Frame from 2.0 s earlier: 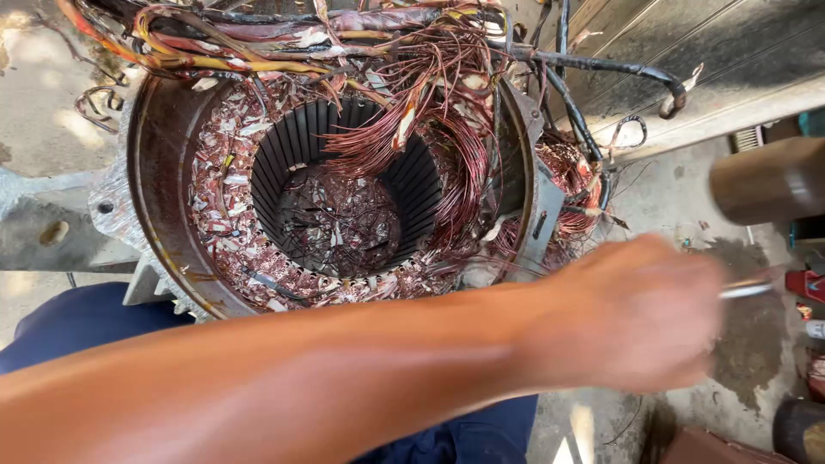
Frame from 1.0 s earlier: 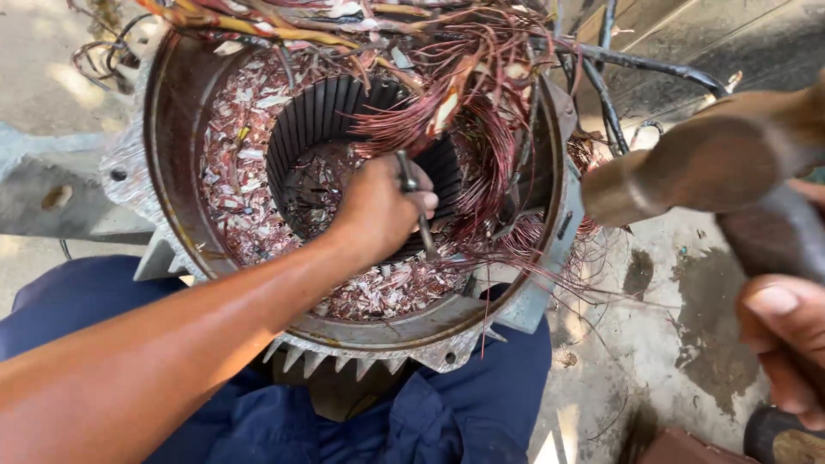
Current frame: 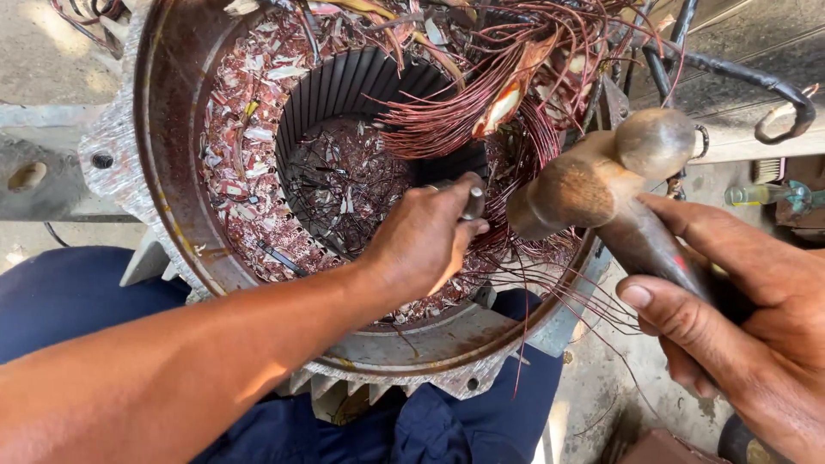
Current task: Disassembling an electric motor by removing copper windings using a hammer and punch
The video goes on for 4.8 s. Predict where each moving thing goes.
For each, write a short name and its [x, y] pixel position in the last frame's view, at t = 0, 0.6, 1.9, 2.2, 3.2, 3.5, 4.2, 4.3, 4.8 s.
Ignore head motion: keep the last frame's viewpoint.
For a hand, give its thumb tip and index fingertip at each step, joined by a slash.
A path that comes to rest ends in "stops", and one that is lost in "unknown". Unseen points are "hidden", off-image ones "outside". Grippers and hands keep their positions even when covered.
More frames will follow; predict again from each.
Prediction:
ball-peen hammer: [621, 219] [632, 232] [518, 190] [584, 51] [699, 271] [783, 296] outside outside outside
steel punch: [473, 204] [462, 198] [458, 236] [465, 224] [474, 219] [536, 228] [753, 259] [700, 249] [455, 204]
left hand: [471, 230]/[476, 206] [468, 226]/[461, 220] [461, 254]/[474, 240] [461, 255]/[464, 249] [474, 238]/[480, 242] [561, 349]/[513, 232] [735, 261]/[709, 265] [793, 272]/[747, 258] [451, 239]/[443, 236]
right hand: [633, 293]/[624, 204] [641, 314]/[628, 232] [546, 257]/[545, 233] [578, 217]/[540, 133] [720, 349]/[718, 262] [799, 378]/[807, 285] outside outside outside

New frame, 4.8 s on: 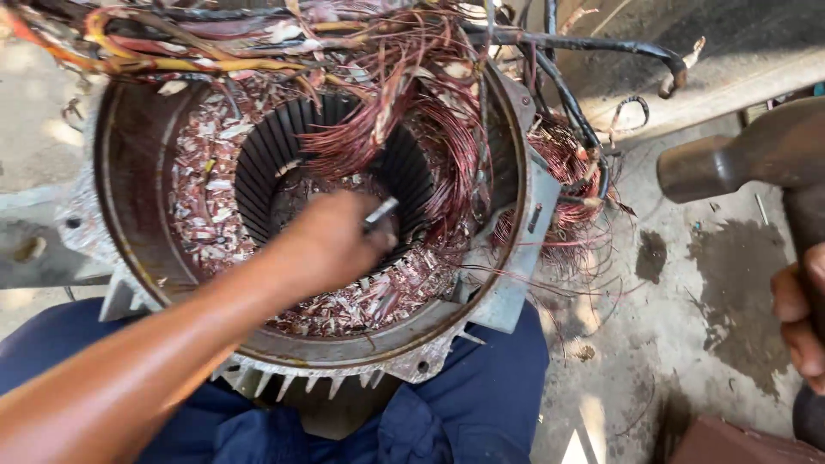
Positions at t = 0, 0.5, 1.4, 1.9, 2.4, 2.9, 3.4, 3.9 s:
ball-peen hammer: [799, 180] [785, 207] [777, 225] [731, 222] [713, 229] [696, 241] [687, 242] [690, 238]
steel punch: [380, 213] [429, 210] [407, 228] [392, 240] [401, 251] [384, 254] [389, 230] [385, 172]
curved bundle of copper windings: [458, 168] [459, 164] [415, 150] [441, 157] stops
left hand: [381, 244]/[377, 242] [425, 255]/[432, 203] [340, 187]/[340, 161] [390, 276]/[376, 269] [390, 286]/[387, 273] [392, 244]/[396, 237] [399, 247]/[408, 242] [386, 197]/[404, 185]
right hand: outside/[810, 267] [803, 281]/[768, 333] [793, 286]/[772, 222] [753, 285]/[748, 210] [733, 296]/[736, 212] [717, 308]/[710, 228] [704, 310]/[697, 230] [714, 310]/[710, 225]

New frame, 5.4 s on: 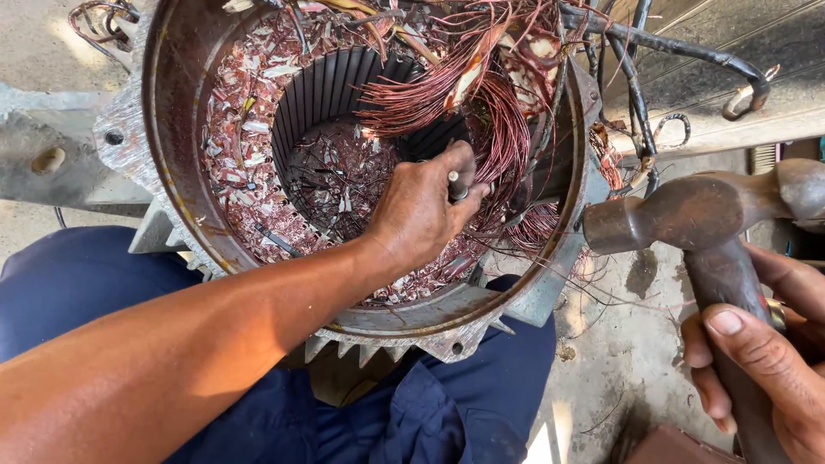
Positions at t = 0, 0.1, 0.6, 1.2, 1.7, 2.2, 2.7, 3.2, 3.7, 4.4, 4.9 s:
ball-peen hammer: [709, 247] [706, 246] [699, 241] [631, 201] [498, 147] [487, 150] [488, 144] [484, 153] [497, 103] [479, 137] [497, 125]
steel punch: [456, 184] [454, 186] [458, 189] [474, 199] hidden hidden hidden hidden [457, 211] stops
left hand: [479, 197]/[464, 192] [489, 209]/[476, 205] [460, 212]/[458, 210] [467, 220]/[466, 199] [463, 218]/[445, 211] [458, 229]/[462, 221] [459, 228]/[456, 215] [460, 228]/[459, 216] [458, 230]/[455, 220] stops
right hand: [725, 319]/[726, 232] [723, 315]/[721, 231] [715, 310]/[718, 223] [647, 274]/[657, 178] [536, 211]/[520, 137] [548, 222]/[507, 139] [565, 198]/[502, 117] [557, 214]/[495, 125] [559, 168]/[505, 67] [552, 204]/[491, 108] [556, 191]/[516, 80]

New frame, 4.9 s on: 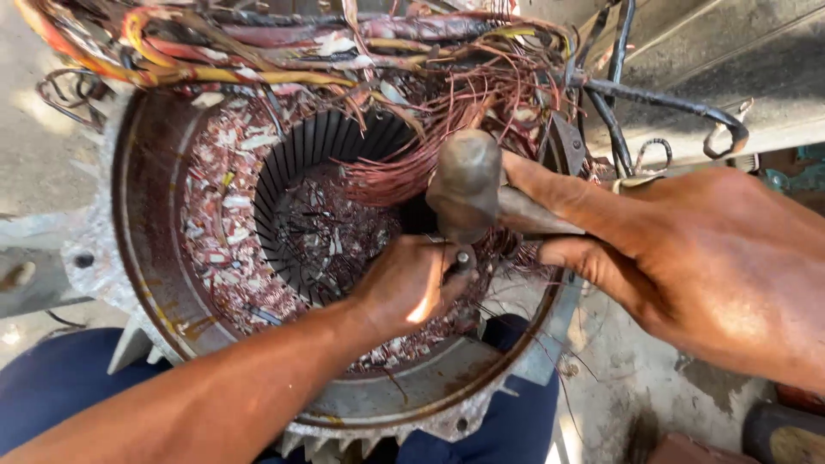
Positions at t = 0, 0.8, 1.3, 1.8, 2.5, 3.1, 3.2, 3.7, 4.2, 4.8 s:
ball-peen hammer: [496, 204] [521, 210] [498, 218] [496, 199] [484, 198] [484, 205] [502, 209] [574, 241] [588, 242] [595, 228]
steel punch: [462, 260] [465, 247] [466, 249] [468, 252] [464, 250] [454, 255] [462, 261] [462, 262] [464, 254] [474, 247]
left hand: [462, 279]/[455, 270] [472, 261]/[456, 261] [464, 261]/[461, 264] [465, 266]/[463, 255] [469, 269]/[468, 259] [466, 275]/[469, 263] [464, 269]/[465, 243] [462, 265]/[469, 255] [463, 259]/[467, 250] [470, 249]/[483, 260]
right hand: [564, 270]/[513, 158] [587, 270]/[549, 174] [568, 282]/[509, 183] [568, 268]/[505, 168] [562, 274]/[493, 166] [563, 257]/[493, 167] [567, 271]/[515, 157] [637, 303]/[601, 204] [637, 296]/[613, 211] [643, 289]/[625, 202]

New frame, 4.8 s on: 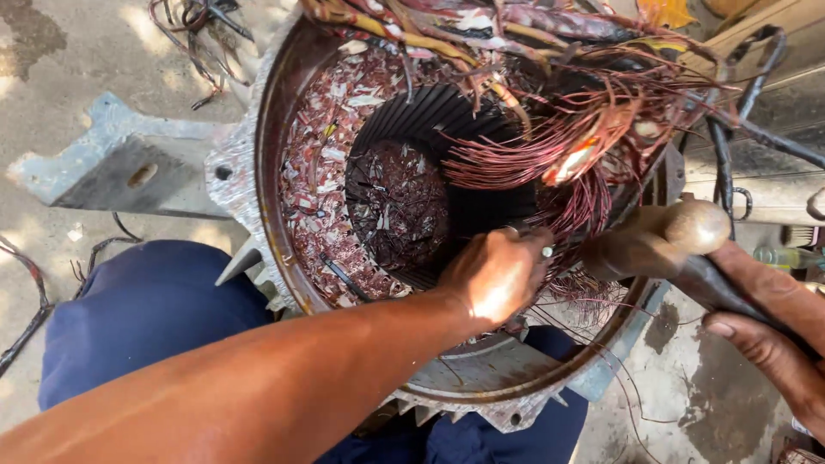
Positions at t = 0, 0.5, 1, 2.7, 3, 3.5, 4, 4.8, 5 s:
ball-peen hammer: [677, 260] [679, 266] [682, 272] [559, 238] [557, 236] [540, 227] [517, 210] [503, 187] [528, 202]
steel punch: [545, 253] [548, 237] [553, 242] hidden hidden hidden hidden [504, 245] hidden
left hand: [542, 253]/[550, 267] [553, 256]/[552, 249] [549, 230]/[557, 250] [517, 265]/[514, 253] [532, 265]/[531, 252] [530, 267]/[535, 249] [523, 263]/[522, 209] [527, 257]/[522, 209] [528, 256]/[523, 214]

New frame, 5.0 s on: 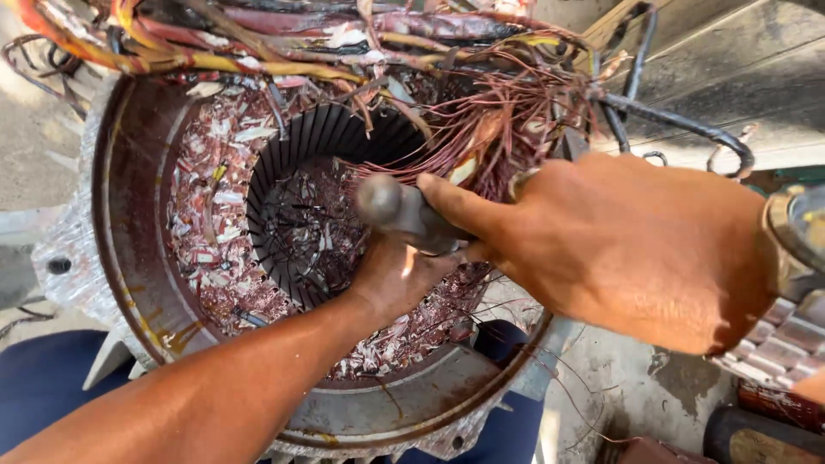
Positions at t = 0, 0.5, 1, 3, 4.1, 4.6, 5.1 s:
ball-peen hammer: [423, 219] [418, 206] [380, 186] [707, 310] [746, 344] [721, 403] [672, 405]
steel punch: hidden hidden hidden [473, 247] [519, 344] [441, 205] [535, 268]
curved bundle of copper windings: [504, 196] [504, 196] [504, 196] [504, 196] [504, 196] [494, 179] [549, 168]
left hand: [457, 259]/[448, 214] [457, 261]/[443, 240] [462, 268]/[449, 233] [479, 262]/[475, 265] [468, 343]/[503, 310] [472, 245]/[457, 251] [530, 252]/[540, 238]
right hand: [516, 246]/[453, 193] [511, 238]/[468, 193] [565, 250]/[420, 139] [719, 385]/[683, 272] [737, 383]/[713, 338] [714, 437]/[709, 396] [663, 432]/[662, 396]

